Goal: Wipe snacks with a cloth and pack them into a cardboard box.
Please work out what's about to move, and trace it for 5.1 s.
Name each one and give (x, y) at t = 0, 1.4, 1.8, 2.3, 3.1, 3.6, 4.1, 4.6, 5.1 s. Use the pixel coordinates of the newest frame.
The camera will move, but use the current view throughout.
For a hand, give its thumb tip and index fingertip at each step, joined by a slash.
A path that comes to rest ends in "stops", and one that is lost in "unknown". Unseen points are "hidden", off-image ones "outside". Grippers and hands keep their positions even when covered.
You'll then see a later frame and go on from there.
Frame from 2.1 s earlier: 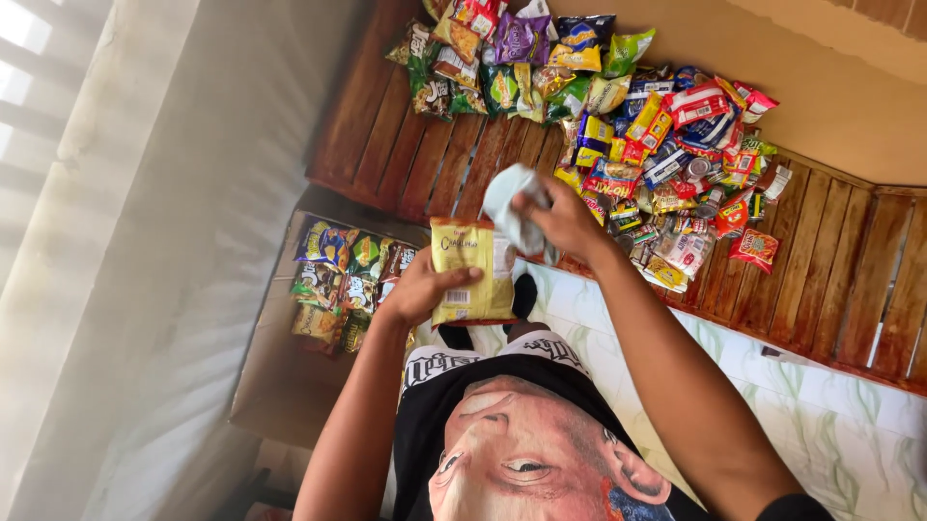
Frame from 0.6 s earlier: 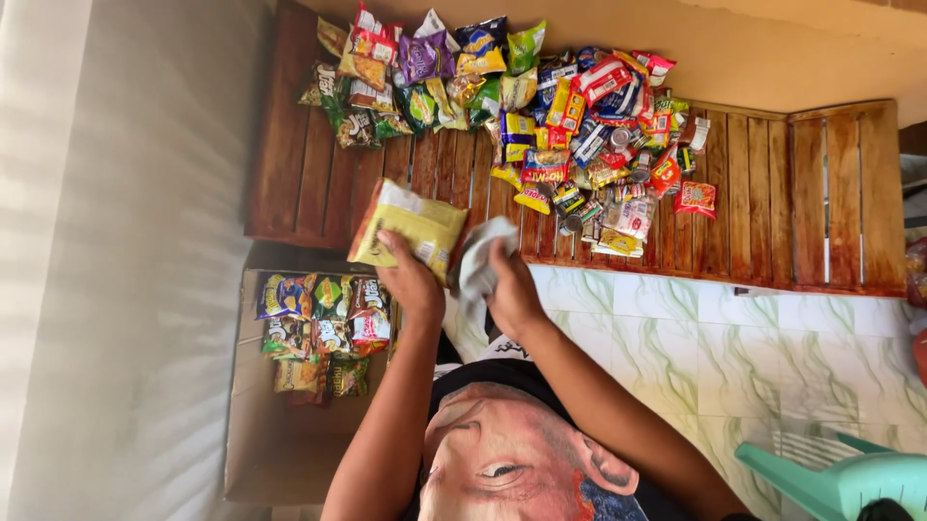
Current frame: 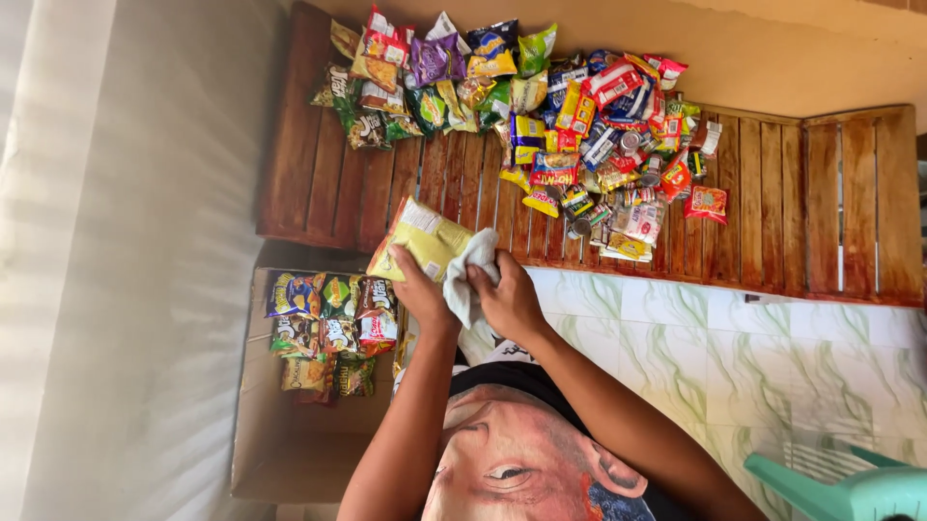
yellow Oishi Cracklings bag: (422, 243) (466, 300) (456, 284) (419, 252) (397, 241) (398, 246) (435, 228) (430, 243) (380, 317)
light blue cloth: (469, 274) (477, 258) (494, 232) (489, 251) (473, 272) (467, 289) (504, 223) (489, 213) (489, 213)
left hand: (391, 244)/(420, 238) (465, 285)/(464, 262) (454, 268)/(458, 255) (394, 259)/(397, 246) (367, 259)/(377, 249) (365, 252)/(380, 243) (452, 250)/(428, 232) (427, 278)/(407, 277) (389, 347)/(393, 346)
right hand: (471, 267)/(480, 265) (463, 242)/(468, 243) (494, 219)/(489, 225) (466, 258)/(472, 246) (469, 265)/(461, 282) (466, 295)/(472, 295) (491, 214)/(507, 210) (459, 227)/(451, 235) (403, 282)/(403, 287)

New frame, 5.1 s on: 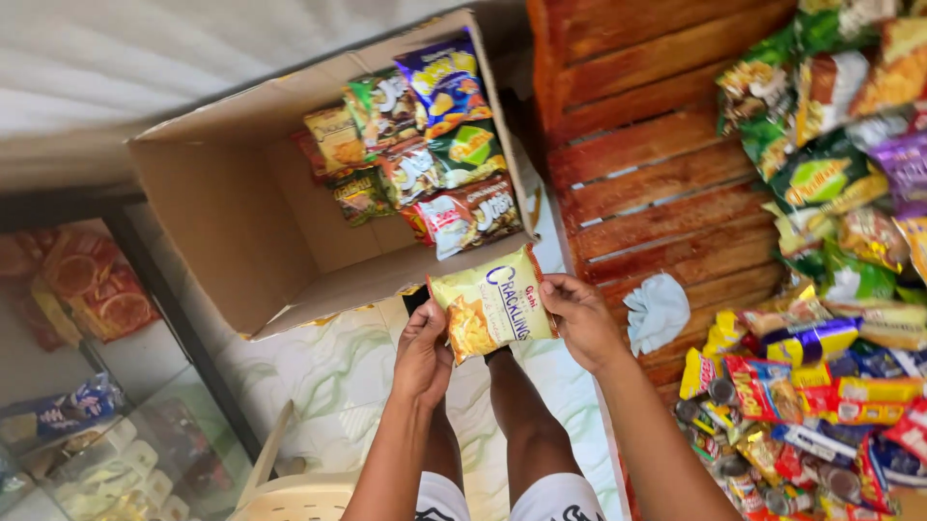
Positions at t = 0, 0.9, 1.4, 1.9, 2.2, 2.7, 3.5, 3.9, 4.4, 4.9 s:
yellow Oishi Cracklings bag: (491, 302) (280, 195) (288, 146) (284, 152) (288, 149) (288, 149) hidden hidden hidden hidden
green Snacku bag: (362, 195) (362, 195) (362, 195) (356, 201) (352, 200) (366, 219) (290, 159) (296, 154) stops
left hand: (441, 307)/(443, 310) (318, 217)/(312, 220) (306, 158)/(280, 154) (282, 157)/(269, 154) (284, 183)/(269, 190) (355, 232)/(349, 232) (285, 170)/(271, 163) (292, 185)/(298, 192) (463, 275)/(468, 286) (589, 338)/(584, 336)
right hand: (547, 287)/(537, 283) (316, 169)/(311, 155) (351, 212)/(380, 203) (351, 208)/(384, 215) (348, 205)/(375, 207) (362, 225)/(370, 230) (324, 209)/(333, 197) (343, 218)/(347, 224) (479, 277)/(470, 288) (603, 398)/(600, 392)

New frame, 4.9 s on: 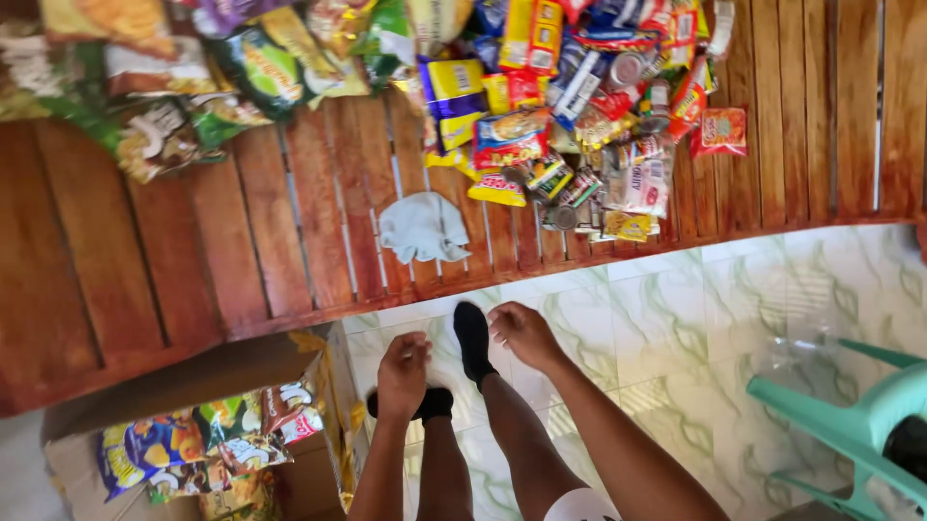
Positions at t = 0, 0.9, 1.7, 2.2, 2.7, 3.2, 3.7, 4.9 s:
light blue cloth: (423, 227) (423, 227) (425, 248) (402, 373) (415, 491) (450, 439) outside outside
Young's Town sardine can: (559, 217) (537, 234) (407, 299) (448, 419) outside outside hidden hidden
left hand: (421, 342)/(423, 338) (541, 250)/(530, 215) (370, 286)/(401, 280) (408, 382)/(436, 389) outside (377, 491)/(480, 495) (362, 466)/(433, 463) outside
right hand: (497, 321)/(493, 319) (528, 237)/(544, 219) (437, 249)/(433, 242) (410, 362)/(418, 336) (454, 520)/(430, 506) (474, 474)/(448, 430) outside outside

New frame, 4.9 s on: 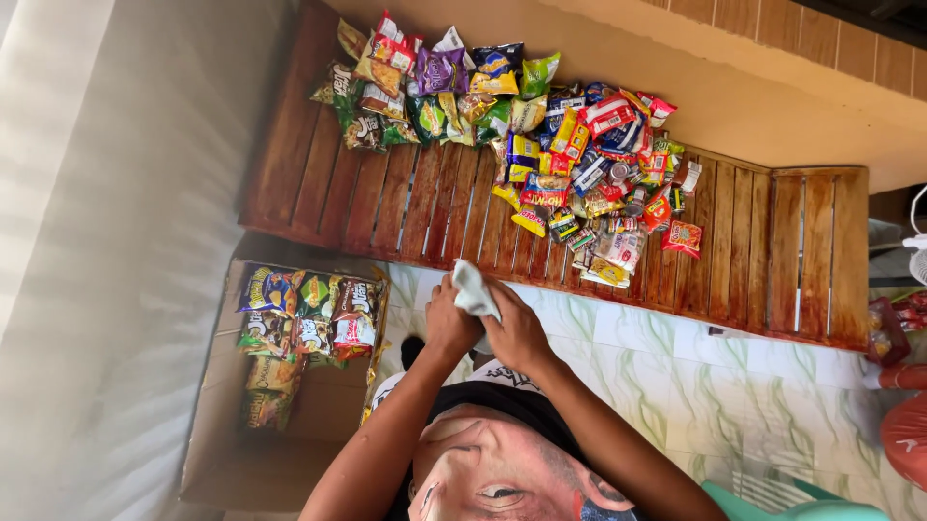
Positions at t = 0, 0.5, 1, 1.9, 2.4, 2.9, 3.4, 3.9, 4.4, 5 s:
light blue cloth: (472, 289) (518, 258) (540, 270) (521, 294) (521, 281) (510, 304) (551, 285) (508, 321) (502, 302) (520, 296)
Young's Town sardine can: hidden (490, 294) (495, 306) (503, 335) (495, 331) (504, 343) (517, 334) (483, 304) (485, 341) (497, 334)
left hand: (482, 314)/(470, 278) (494, 315)/(488, 277) (490, 280)/(495, 283) (503, 296)/(520, 308) (495, 281)/(503, 298) (513, 305)/(520, 314) (511, 289)/(536, 315) (455, 279)/(498, 294) (485, 298)/(486, 289) (498, 285)/(492, 294)
right hand: (484, 307)/(485, 275) (519, 265)/(518, 250) (530, 274)/(528, 271) (531, 287)/(527, 269) (516, 293)/(512, 283) (529, 291)/(515, 289) (562, 282)/(545, 281) (515, 322)/(519, 310) (503, 316)/(509, 298) (526, 307)/(521, 311)

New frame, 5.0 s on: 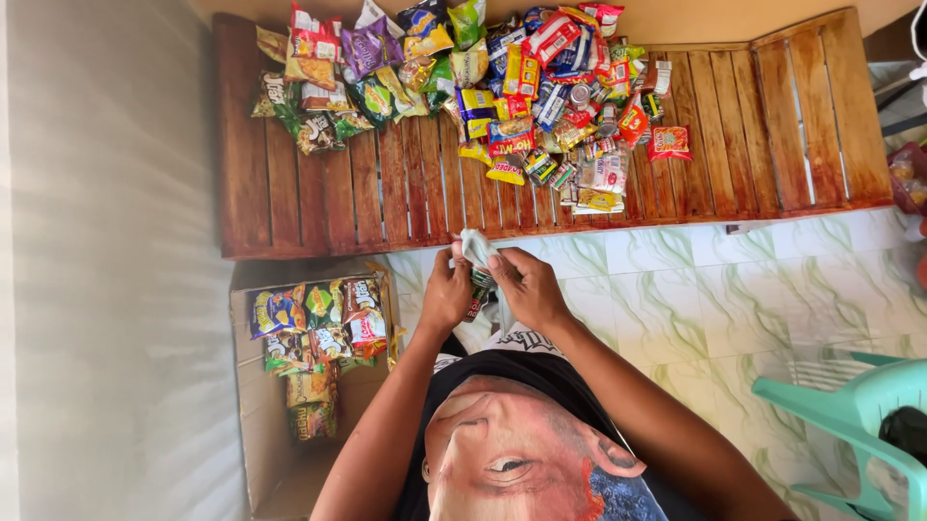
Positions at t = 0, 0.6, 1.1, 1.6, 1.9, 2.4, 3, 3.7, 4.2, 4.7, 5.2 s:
light blue cloth: (477, 252) (473, 250) (478, 254) (442, 279) (458, 251) (492, 224) (458, 205) (447, 206) stops
Young's Town sardine can: (477, 295) (487, 289) (478, 291) (446, 265) (471, 286) (469, 242) (452, 219) (342, 364) (350, 411) (348, 414) (342, 431)
left hand: (460, 247)/(464, 258) (470, 251)/(472, 263) (474, 258)/(460, 250) (426, 259)/(468, 254) (451, 259)/(478, 261) (446, 234)/(468, 229) (441, 226)/(451, 218) (345, 373)/(352, 363) (353, 414)/(357, 403) (351, 419)/(357, 408) (358, 431)/(359, 424)
right hand: (490, 261)/(491, 266) (489, 257)/(485, 250) (478, 260)/(484, 248) (455, 291)/(448, 272) (472, 252)/(467, 246) (492, 198)/(491, 198) (460, 206)/(442, 189) (352, 366)/(325, 361) (358, 403)/(340, 410) (350, 412)/(337, 416) (361, 411)/(352, 408)

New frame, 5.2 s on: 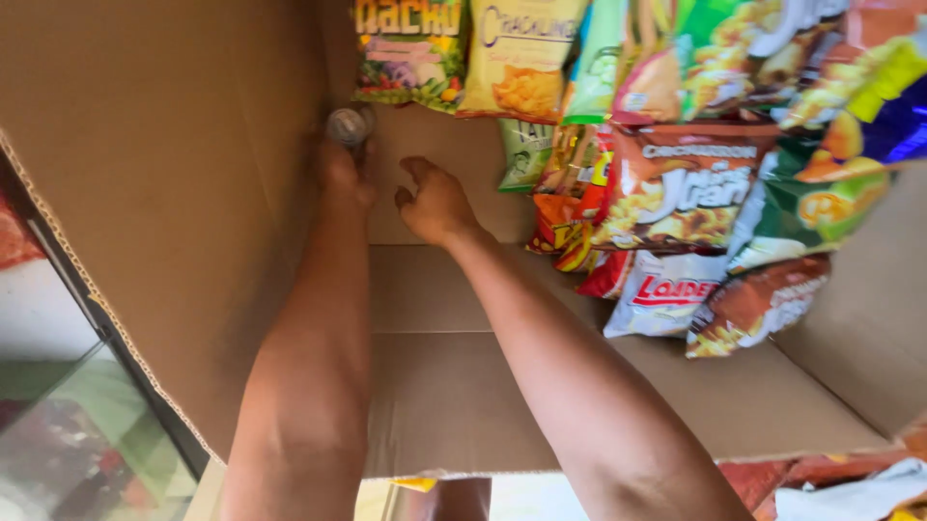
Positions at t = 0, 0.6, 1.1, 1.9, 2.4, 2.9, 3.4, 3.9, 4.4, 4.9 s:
light blue cloth: (862, 496) (862, 496) (862, 496) (862, 496) (862, 496) (854, 505) outside outside hidden hidden
Young's Town sardine can: (346, 129) (360, 145) stops
left hand: (344, 166)/(359, 161) (598, 383)/(591, 371) outside outside outside outside outside unknown
right hand: (400, 194)/(404, 162) (701, 456)/(688, 413) outside outside outside outside outside unknown

